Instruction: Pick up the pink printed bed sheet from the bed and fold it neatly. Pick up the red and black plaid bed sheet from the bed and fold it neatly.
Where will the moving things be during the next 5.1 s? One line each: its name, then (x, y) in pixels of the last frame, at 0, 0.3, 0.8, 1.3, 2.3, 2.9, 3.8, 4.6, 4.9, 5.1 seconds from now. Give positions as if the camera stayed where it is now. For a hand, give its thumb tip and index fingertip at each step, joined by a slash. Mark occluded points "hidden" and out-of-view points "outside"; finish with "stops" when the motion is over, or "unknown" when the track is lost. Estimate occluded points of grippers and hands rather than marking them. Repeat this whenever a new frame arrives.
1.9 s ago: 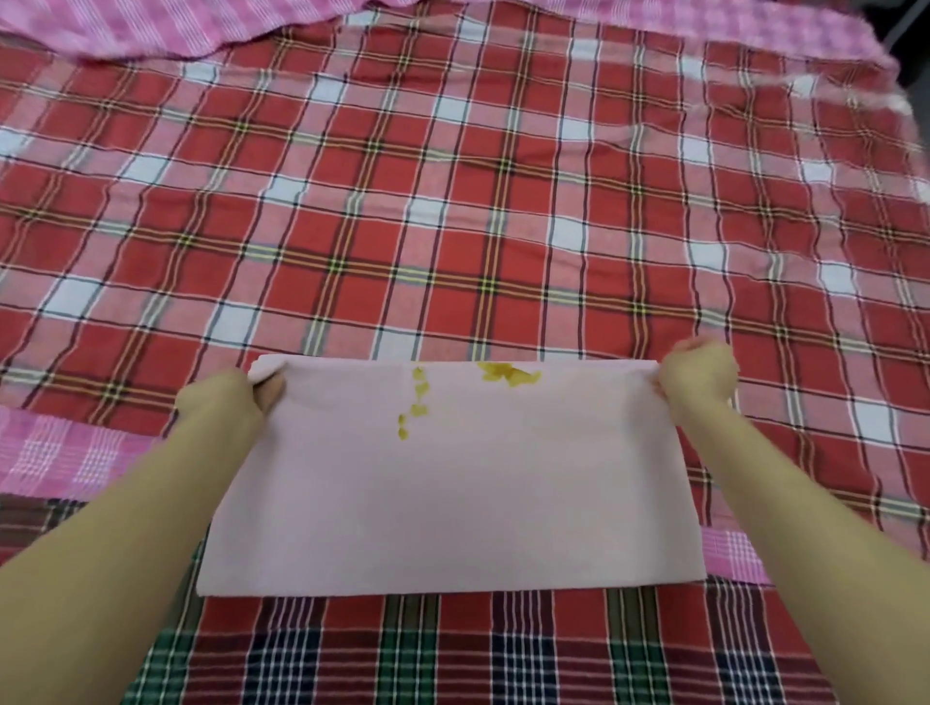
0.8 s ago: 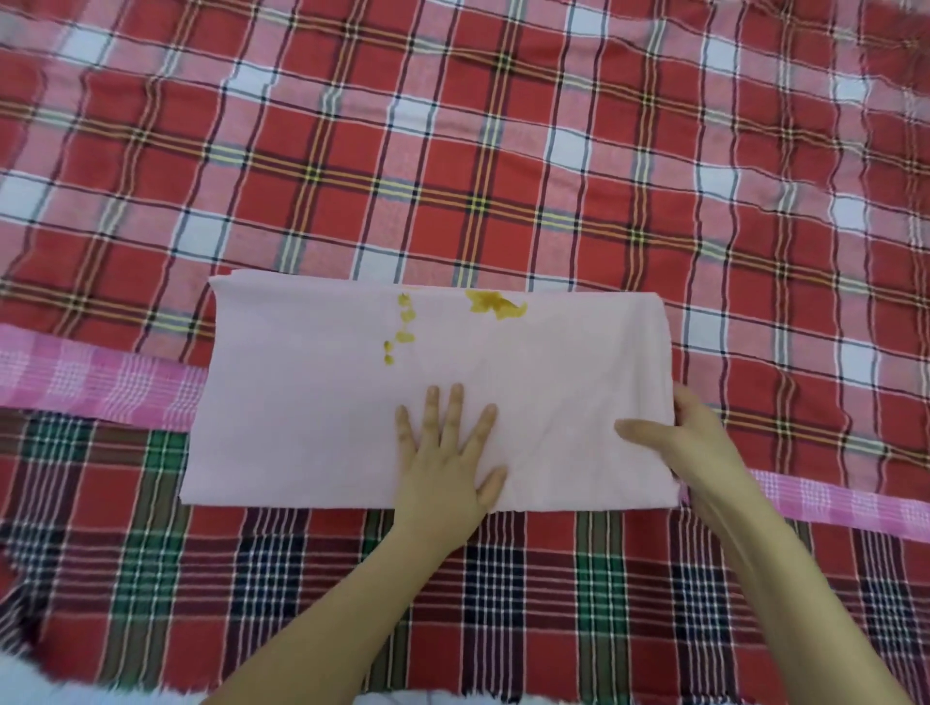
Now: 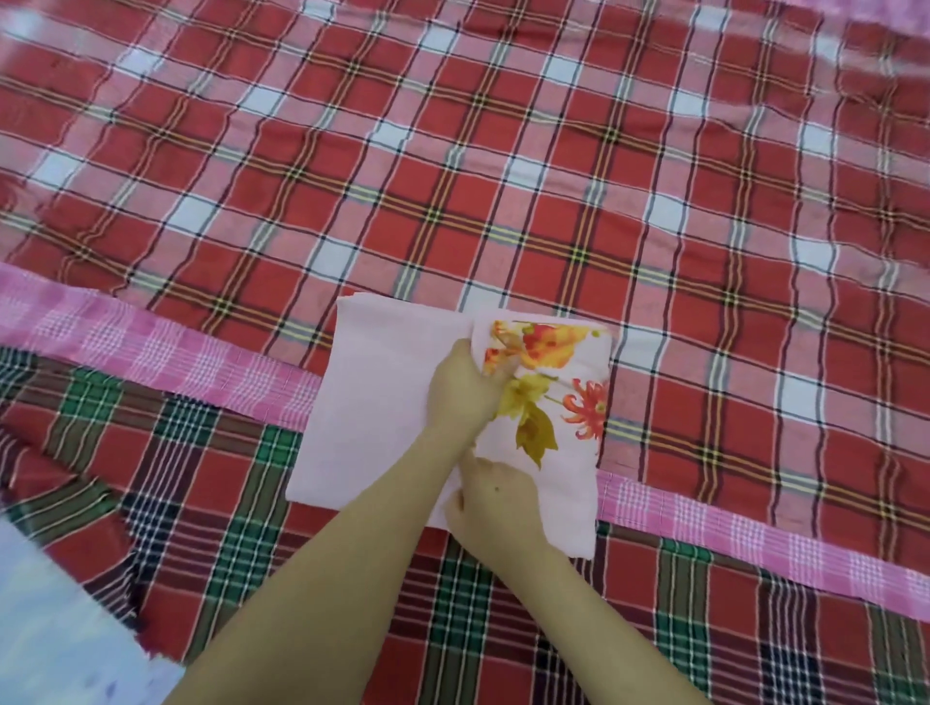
pink floral printed sheet: (453, 422) (457, 422) (422, 415) (350, 394) (86, 694) outside outside hidden hidden hidden
red, white and black plaid sheet: (509, 204) (509, 204) (509, 204) (509, 204) (509, 204) (509, 204) (509, 204) (67, 76) outside outside
left hand: (512, 350)/(483, 358) (475, 337)/(457, 347) (408, 452)/(414, 438) (300, 440)/(282, 419) outside outside outside outside outside outside
right hand: (461, 515)/(458, 453) (590, 404)/(585, 391) (461, 379)/(494, 349) (368, 414)/(412, 371) (254, 606)/(272, 602) outside outside (85, 279)/(122, 214) outside outside

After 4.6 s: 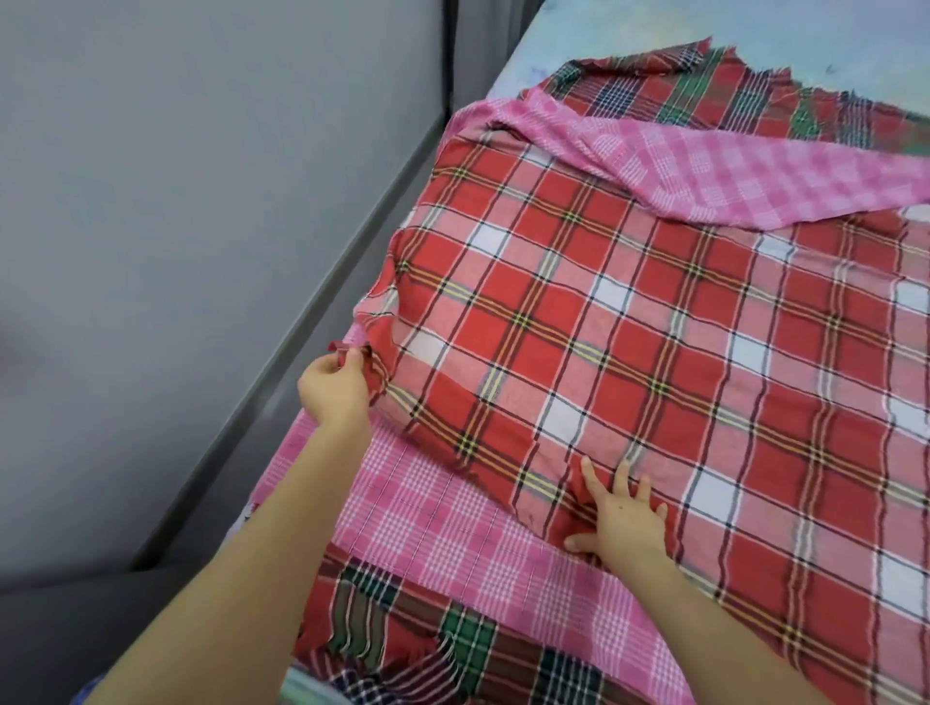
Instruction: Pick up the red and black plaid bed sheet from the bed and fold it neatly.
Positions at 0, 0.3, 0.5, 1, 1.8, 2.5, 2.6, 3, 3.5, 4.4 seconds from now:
red, white and black plaid sheet: (697, 378) (880, 437) outside hidden hidden hidden hidden hidden outside hidden
left hand: (361, 353)/(361, 360) (423, 366)/(418, 372) (523, 449)/(507, 426) unknown
right hand: (564, 538)/(587, 455) (475, 488)/(533, 394) (554, 524)/(528, 474) unknown

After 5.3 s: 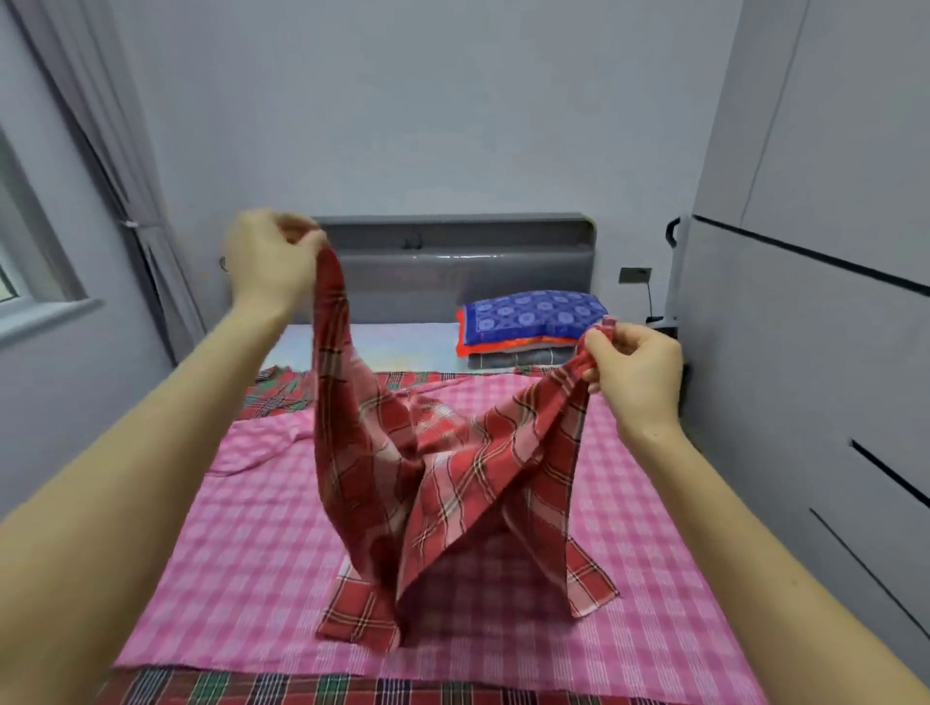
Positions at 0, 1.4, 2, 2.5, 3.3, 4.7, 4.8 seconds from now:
red, white and black plaid sheet: (443, 480) (458, 514) (466, 387) (493, 434) (479, 605) (495, 437) (495, 440)
left hand: (315, 240)/(315, 236) (501, 328)/(492, 305) (434, 224)/(418, 210) (459, 360)/(456, 370) (529, 463)/(507, 445) (377, 515)/(371, 505) (371, 530)/(368, 520)
right hand: (593, 332)/(586, 356) (485, 363)/(462, 361) (464, 38)/(480, 46) (488, 133)/(500, 142) (510, 481)/(493, 431) (454, 214)/(475, 227) (458, 205)/(478, 217)

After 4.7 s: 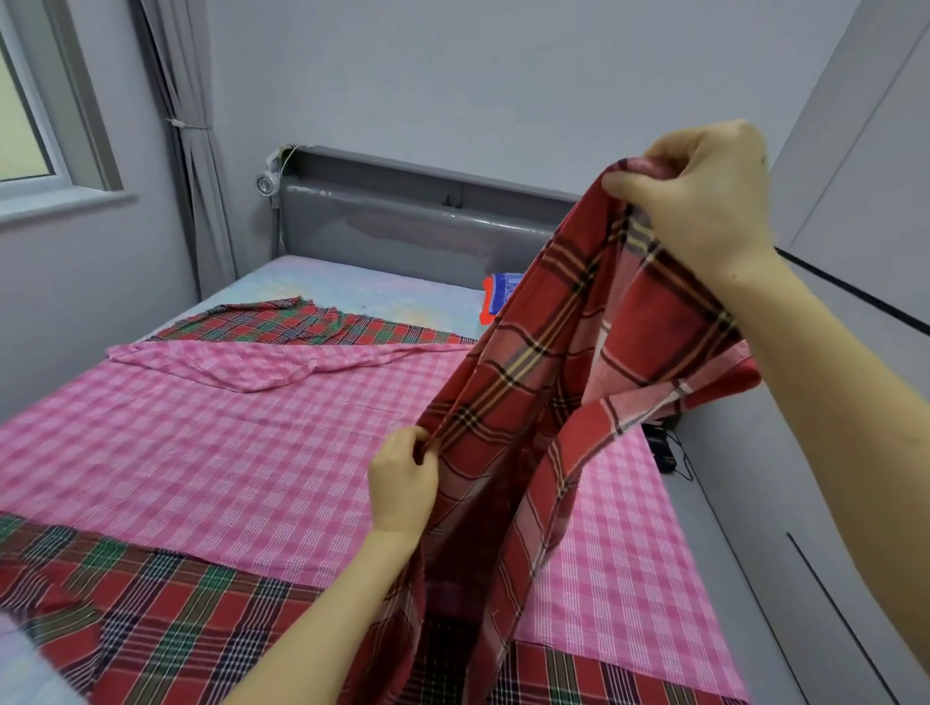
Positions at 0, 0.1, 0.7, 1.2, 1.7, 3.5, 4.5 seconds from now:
red, white and black plaid sheet: (538, 407) (537, 410) (512, 452) (420, 401) (384, 400) (305, 606) (455, 617)
left hand: (430, 453)/(428, 442) (421, 466)/(419, 457) (280, 303)/(293, 296) outside (161, 210)/(165, 209) outside outside
right hand: (609, 173)/(623, 190) (613, 165)/(625, 181) (699, 302)/(728, 318) (758, 196)/(827, 234) (521, 267)/(518, 275) outside outside

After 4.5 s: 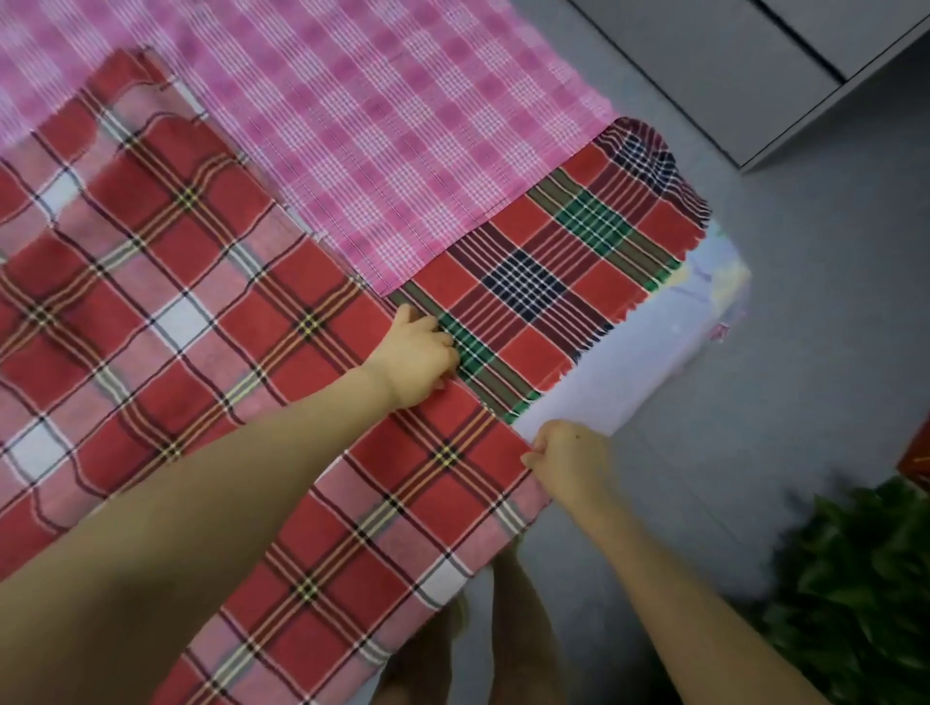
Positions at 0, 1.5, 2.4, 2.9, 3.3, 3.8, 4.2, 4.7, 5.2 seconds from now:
red, white and black plaid sheet: (247, 392) (183, 258) (183, 366) (248, 516) (332, 496) (334, 498) (346, 586) outside outside
left hand: (440, 377)/(441, 366) (111, 46)/(104, 45) (124, 96)/(103, 95) (430, 326)/(399, 323) (543, 479)/(533, 503) (571, 495)/(555, 492) (562, 529)/(526, 528) outside/(104, 661) unknown
right hand: (523, 447)/(536, 448) (171, 115)/(175, 111) (310, 200)/(310, 199) (509, 419)/(511, 423) (566, 503)/(575, 475) (542, 493)/(545, 500) (579, 535)/(590, 563) outside/(86, 640) unknown

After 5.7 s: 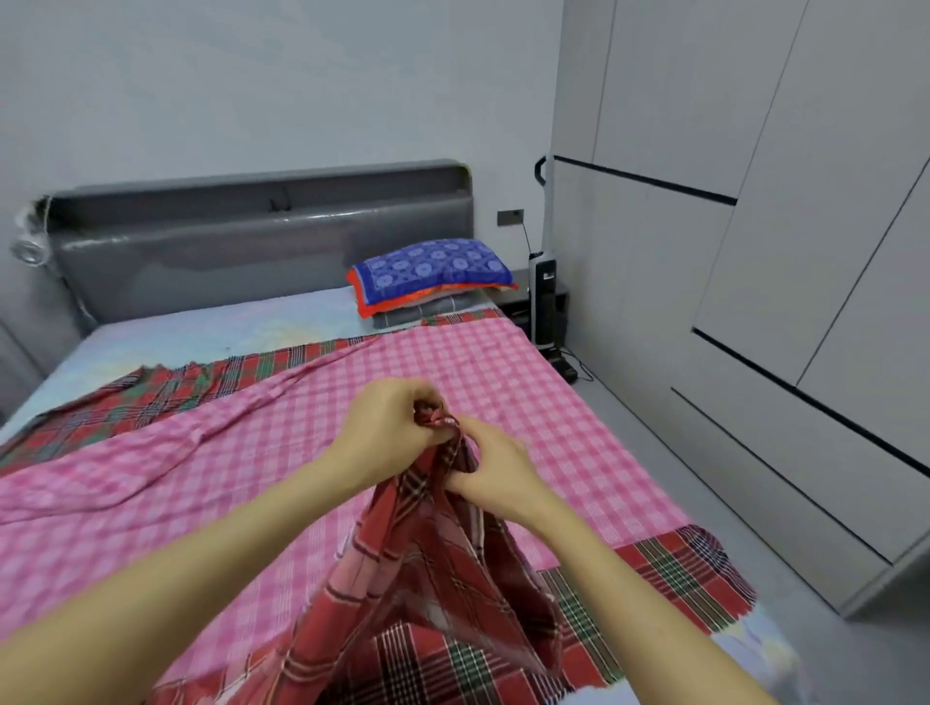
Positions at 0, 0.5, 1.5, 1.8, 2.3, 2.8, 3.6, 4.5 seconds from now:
red, white and black plaid sheet: (400, 567) (360, 382) (366, 370) (368, 337) (320, 190) (258, 68) (235, 97) (325, 527)
left hand: (452, 425)/(445, 416) (310, 121)/(293, 106) (164, 79)/(133, 67) (137, 63)/(108, 58) outside outside outside outside
right hand: (441, 471)/(435, 427) (509, 374)/(516, 382) (562, 327)/(591, 345) (565, 237)/(580, 231) outside outside outside (512, 529)/(513, 539)

